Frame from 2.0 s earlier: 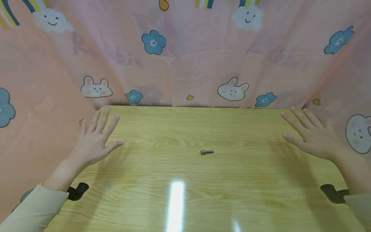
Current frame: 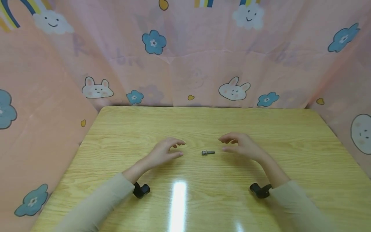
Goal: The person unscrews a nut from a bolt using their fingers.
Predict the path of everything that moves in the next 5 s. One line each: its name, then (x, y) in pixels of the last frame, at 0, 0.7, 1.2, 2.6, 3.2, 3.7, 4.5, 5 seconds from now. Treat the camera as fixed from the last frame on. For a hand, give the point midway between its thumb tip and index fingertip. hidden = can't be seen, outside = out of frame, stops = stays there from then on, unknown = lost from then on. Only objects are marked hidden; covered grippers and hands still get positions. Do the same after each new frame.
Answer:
silver metal bolt: (209, 153) (209, 153) (208, 152) (206, 148) (207, 143) (206, 145) (204, 146) (202, 146)
silver hex nut: (206, 153) (206, 153) (206, 153) (206, 149) (208, 143) (206, 145) stops
left hand: (189, 148) (201, 151) (207, 151) (211, 148) (212, 143) (210, 145) stops
right hand: (225, 144) (214, 148) (211, 151) (209, 148) (212, 139) (212, 140) (210, 144) (210, 143)

